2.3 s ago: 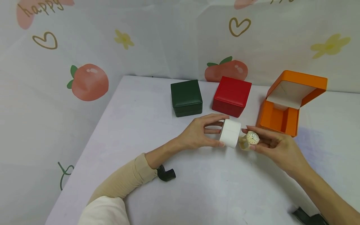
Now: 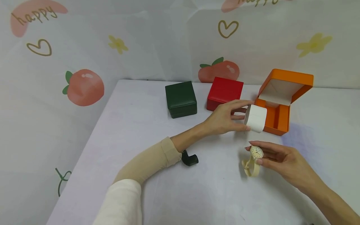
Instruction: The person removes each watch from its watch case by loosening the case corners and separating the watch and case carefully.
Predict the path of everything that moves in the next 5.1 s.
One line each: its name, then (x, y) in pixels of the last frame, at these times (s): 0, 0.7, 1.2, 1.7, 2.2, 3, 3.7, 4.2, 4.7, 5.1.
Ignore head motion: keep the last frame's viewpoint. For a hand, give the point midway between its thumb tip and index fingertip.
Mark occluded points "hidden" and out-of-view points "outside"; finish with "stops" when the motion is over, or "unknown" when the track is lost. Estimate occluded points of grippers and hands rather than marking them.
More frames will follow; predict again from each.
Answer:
white watch cushion: (255, 118) (267, 114) (271, 114) (273, 115) (276, 115) (275, 115) stops
cream round-faced watch: (254, 159) (252, 160) (251, 158) (251, 157) (250, 155) stops
left hand: (252, 116) (264, 112) (269, 113) (271, 114) stops
right hand: (254, 153) (250, 153) (249, 149) stops

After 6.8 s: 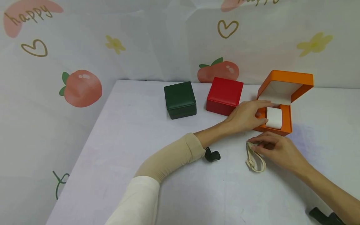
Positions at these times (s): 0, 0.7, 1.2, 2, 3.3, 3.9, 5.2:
left hand: (272, 112) (269, 111) (257, 111) (235, 110) (216, 103) stops
right hand: (251, 147) (252, 144) (254, 141) (261, 127) (248, 103) (240, 101) (233, 99)

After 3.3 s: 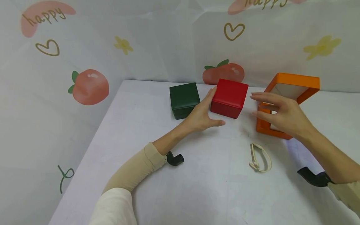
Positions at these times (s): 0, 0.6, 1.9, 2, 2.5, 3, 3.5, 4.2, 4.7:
right hand: (253, 105) (245, 102) (238, 100) (237, 100) (238, 100) (238, 99) (238, 99) (239, 96) (240, 93)

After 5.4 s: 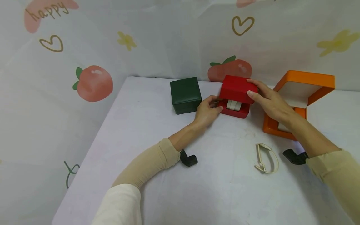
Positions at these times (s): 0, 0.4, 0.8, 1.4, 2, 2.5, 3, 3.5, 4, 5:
red watch box: (237, 97) (238, 97) (238, 97) (238, 96) (237, 95) (237, 93) (238, 91) (238, 88) stops
right hand: (248, 85) (250, 82) (250, 80) (251, 77) (251, 72) (250, 66) (251, 63) (257, 56) (256, 60) (257, 82)

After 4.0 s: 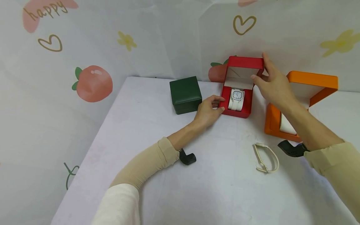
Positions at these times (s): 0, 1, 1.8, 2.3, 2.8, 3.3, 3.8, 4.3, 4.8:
left hand: (223, 103) (228, 99) (231, 97) (231, 97) stops
right hand: (258, 60) (259, 83) (247, 99) (243, 100) stops

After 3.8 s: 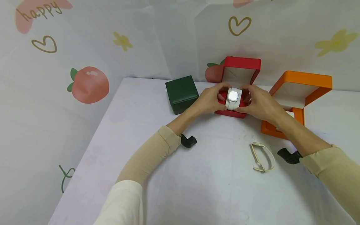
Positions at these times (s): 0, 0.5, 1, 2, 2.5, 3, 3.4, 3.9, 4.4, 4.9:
white square-faced watch on cushion: (233, 99) (234, 98) (234, 98) (234, 98) (235, 96) (235, 95) (236, 96) (238, 100) (236, 105) (236, 113)
left hand: (229, 97) (229, 96) (230, 96) (230, 96) (231, 93) (231, 93) (232, 94) (233, 99) (231, 104) (229, 112)
right hand: (237, 100) (238, 100) (238, 99) (239, 98) (240, 96) (240, 95) (240, 96) (243, 99) (243, 105) (242, 113)

